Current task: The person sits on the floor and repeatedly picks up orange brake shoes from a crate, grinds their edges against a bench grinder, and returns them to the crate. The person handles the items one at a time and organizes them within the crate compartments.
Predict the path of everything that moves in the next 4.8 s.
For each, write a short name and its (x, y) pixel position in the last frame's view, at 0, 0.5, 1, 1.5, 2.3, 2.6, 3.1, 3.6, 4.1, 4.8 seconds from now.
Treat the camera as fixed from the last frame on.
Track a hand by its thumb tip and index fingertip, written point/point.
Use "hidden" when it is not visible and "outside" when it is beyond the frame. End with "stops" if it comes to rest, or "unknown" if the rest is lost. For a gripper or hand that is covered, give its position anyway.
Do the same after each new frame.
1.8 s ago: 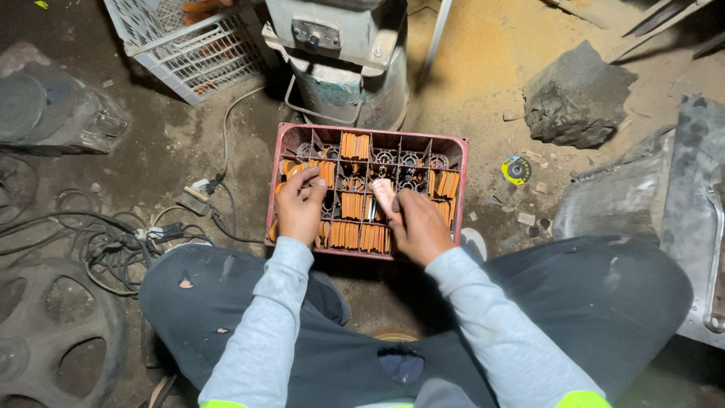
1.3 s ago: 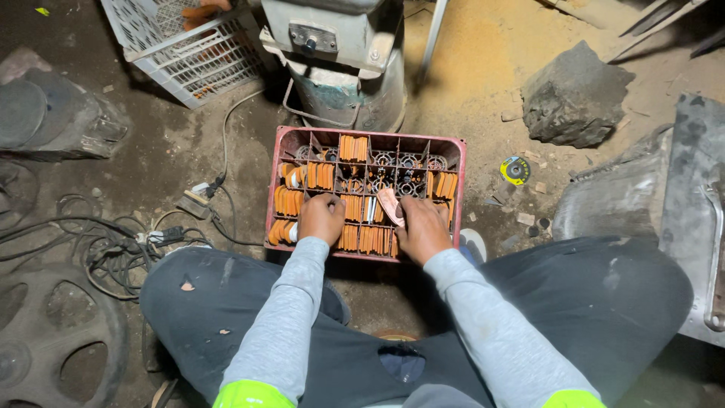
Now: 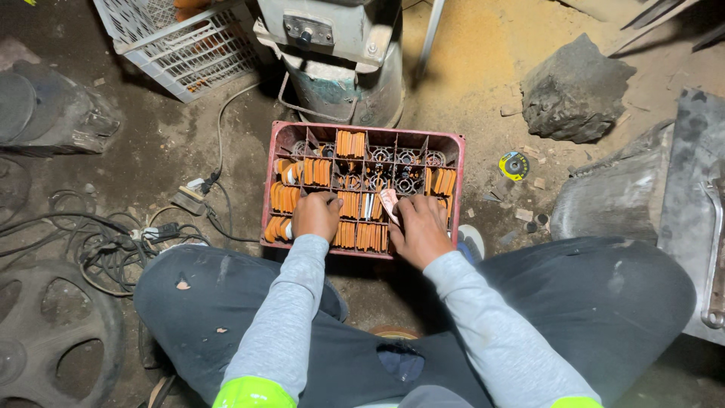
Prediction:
stack of orange brake shoes: (390, 205) (385, 204) (382, 202) (378, 215) (387, 204) stops
left hand: (339, 201)/(334, 198) (333, 200)/(324, 202) (370, 232)/(363, 224) (359, 203)/(366, 188) (334, 192)/(333, 185) (340, 203)/(337, 201) (341, 202)/(339, 201) (338, 203)/(337, 202) (339, 197)/(335, 201) (345, 206)/(337, 199)
right hand: (394, 229)/(400, 206) (392, 217)/(398, 200) (375, 208)/(377, 211) (378, 246)/(384, 227) (396, 232)/(398, 207) (392, 230)/(402, 207) (392, 230)/(399, 212) (394, 223)/(401, 205) (393, 225)/(399, 207) (392, 224)/(396, 210)

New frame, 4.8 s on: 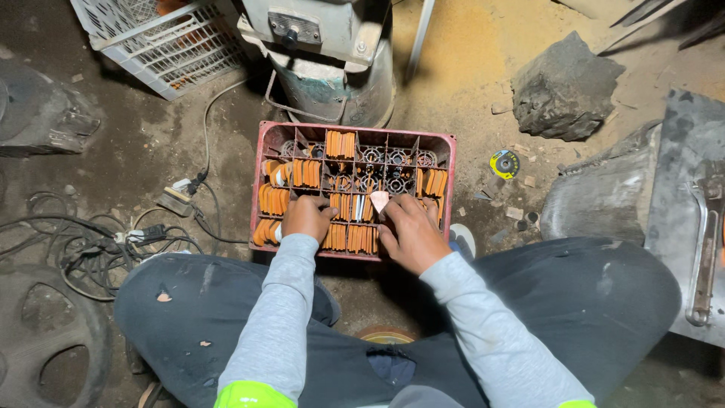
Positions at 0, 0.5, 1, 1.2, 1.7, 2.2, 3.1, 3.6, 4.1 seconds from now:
stack of orange brake shoes: (379, 203) (378, 204) (401, 214) (410, 218) hidden hidden (367, 184) (377, 191) (388, 198)
orange brake shoe with grey back: hidden hidden hidden hidden (331, 202) (330, 199) (321, 200) (318, 198) (350, 206)
left hand: (335, 209)/(327, 202) (327, 209)/(323, 204) (329, 204)/(322, 201) (332, 204)/(326, 201) (337, 207)/(327, 209) (334, 207)/(327, 213) (322, 208)/(316, 214) (322, 202)/(318, 210) (346, 223)/(343, 218)
right hand: (384, 229)/(388, 214) (387, 233)/(388, 215) (359, 232)/(350, 212) (355, 211)/(332, 192) (359, 211)/(341, 197) (360, 214)/(334, 191) (372, 176)/(355, 157) (361, 177)/(347, 163) (368, 205)/(350, 214)

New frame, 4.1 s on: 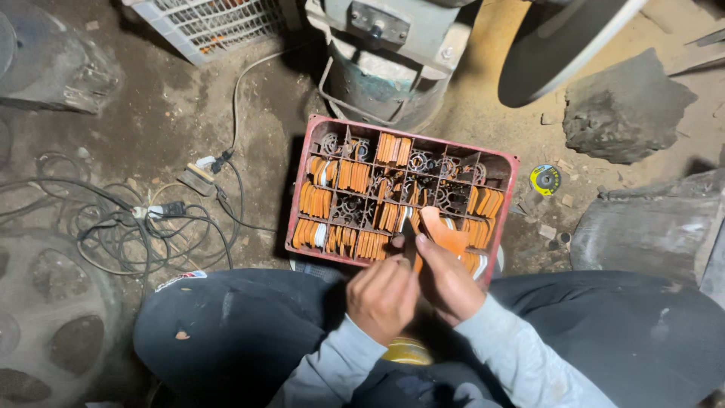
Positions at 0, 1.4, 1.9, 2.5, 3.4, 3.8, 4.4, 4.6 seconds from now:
stack of orange brake shoes: (442, 232) (437, 238) (430, 238) (435, 248) (454, 267) (422, 234) (424, 228) (423, 224)
orange brake shoe with grey back: (410, 245) (465, 237) (453, 248) (433, 259) (417, 289) hidden hidden hidden
orange brake shoe: hidden hidden (379, 215) (377, 199) stops
left hand: (414, 271)/(410, 264) (375, 198)/(367, 193) (391, 256)/(391, 245) (407, 261)/(394, 236) (397, 264)/(407, 240) (357, 193)/(359, 184) (368, 228)/(370, 217) (366, 237)/(373, 219)
right hand: (425, 242)/(401, 246) (465, 250)/(449, 243) (455, 247)/(446, 245) (437, 275)/(447, 253) (412, 325)/(429, 294) (442, 267)/(447, 246) (431, 258)/(444, 234) (427, 251)/(444, 230)

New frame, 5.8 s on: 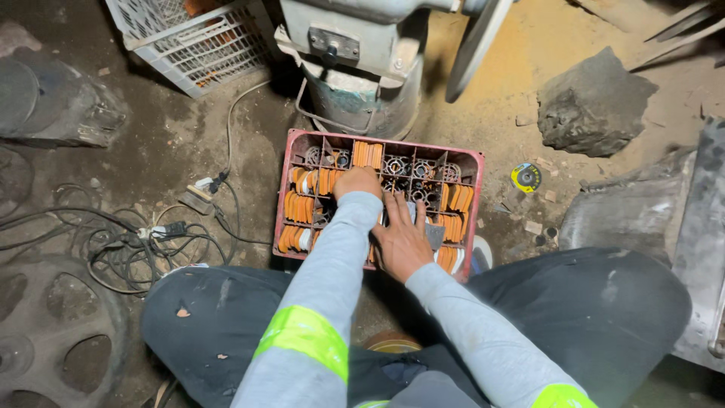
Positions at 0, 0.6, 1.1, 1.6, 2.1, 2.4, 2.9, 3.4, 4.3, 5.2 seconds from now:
stack of orange brake shoes: (431, 233) (391, 223) (403, 221) (400, 224) (400, 223) (399, 219) (406, 223) (404, 234) (405, 226) (404, 223)
left hand: (371, 179)/(367, 183) (402, 260)/(398, 246) (356, 227)/(352, 225) (352, 227)/(349, 224) (350, 186)/(348, 188) (354, 182)/(352, 188) (362, 194)/(355, 198) (384, 281)/(398, 259) (328, 189)/(329, 183) (357, 224)/(354, 222)
right hand: (382, 237)/(370, 221) (401, 218)/(396, 207) (406, 221)/(404, 213) (406, 224)/(406, 223) (405, 224)/(405, 220) (407, 218)/(408, 216) (414, 202)/(410, 212) (408, 234)/(413, 212) (419, 251)/(422, 231) (413, 253)/(418, 226)

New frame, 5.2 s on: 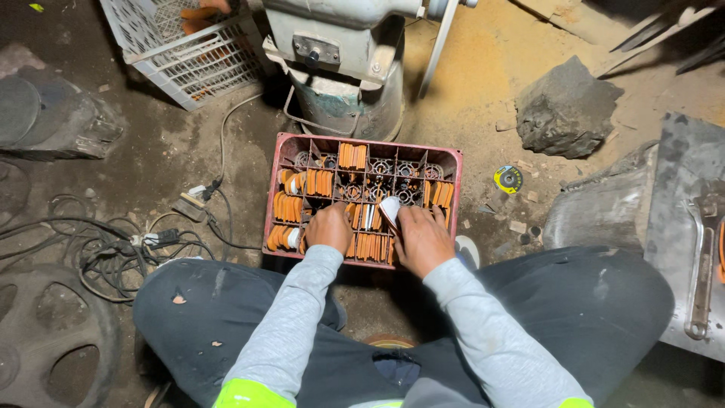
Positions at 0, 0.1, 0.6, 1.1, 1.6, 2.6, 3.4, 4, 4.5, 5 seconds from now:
orange brake shoe with dark back: hidden hidden hidden hidden hidden hidden (405, 209) (438, 182) (392, 201) (396, 204)
left hand: (346, 214)/(343, 213) (345, 212)/(342, 213) (355, 211)/(345, 206) (354, 212)/(341, 211) (382, 240)/(376, 220) (358, 222)/(359, 217) (348, 214)/(348, 206) (349, 213)/(348, 204) (337, 207)/(335, 201) (325, 202)/(323, 195)
right hand: (399, 238)/(403, 211) (397, 237)/(402, 211) (397, 236)/(401, 213) (391, 225)/(402, 208) (401, 212)/(394, 217) (388, 232)/(408, 190) (401, 223)/(411, 205) (459, 173)/(428, 174) (393, 226)/(407, 207) (388, 227)/(409, 184)

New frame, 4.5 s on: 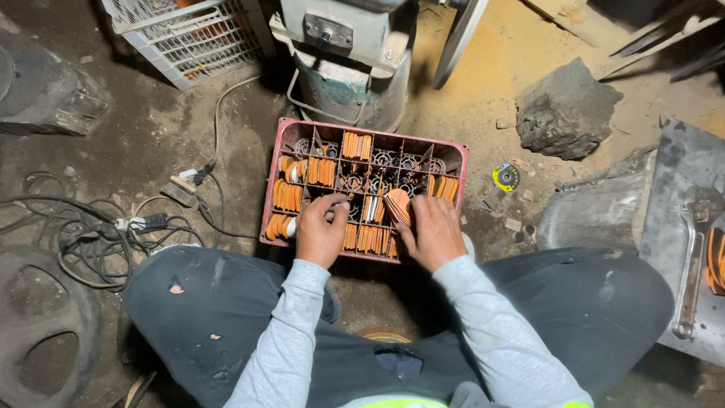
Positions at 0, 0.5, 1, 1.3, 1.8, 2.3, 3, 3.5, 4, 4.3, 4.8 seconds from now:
stack of orange brake shoes: (398, 207) (401, 208) (402, 210) (397, 215) (415, 223) stops
orange brake shoe with dark back: (401, 201) (405, 204) (407, 206) (416, 206) (437, 185) (443, 107) (445, 90) (445, 133) (448, 84) (448, 85) (437, 146)
left hand: (346, 204)/(343, 198) (333, 198)/(330, 190) (333, 199)/(329, 192) (346, 206)/(340, 193) (427, 222)/(415, 188) (437, 143)/(437, 139) (442, 119)/(443, 124) (428, 172)/(420, 138) (440, 121)/(440, 117) (442, 118)/(446, 116) (450, 205)/(427, 185)
right hand: (401, 226)/(417, 208) (396, 226)/(421, 184) (411, 224)/(418, 203) (416, 220)/(427, 197) (455, 198)/(460, 164) (460, 124)/(458, 89) (457, 113)/(454, 79) (465, 144)/(456, 120) (464, 104)/(462, 70) (459, 107)/(459, 74) (449, 163)/(445, 134)

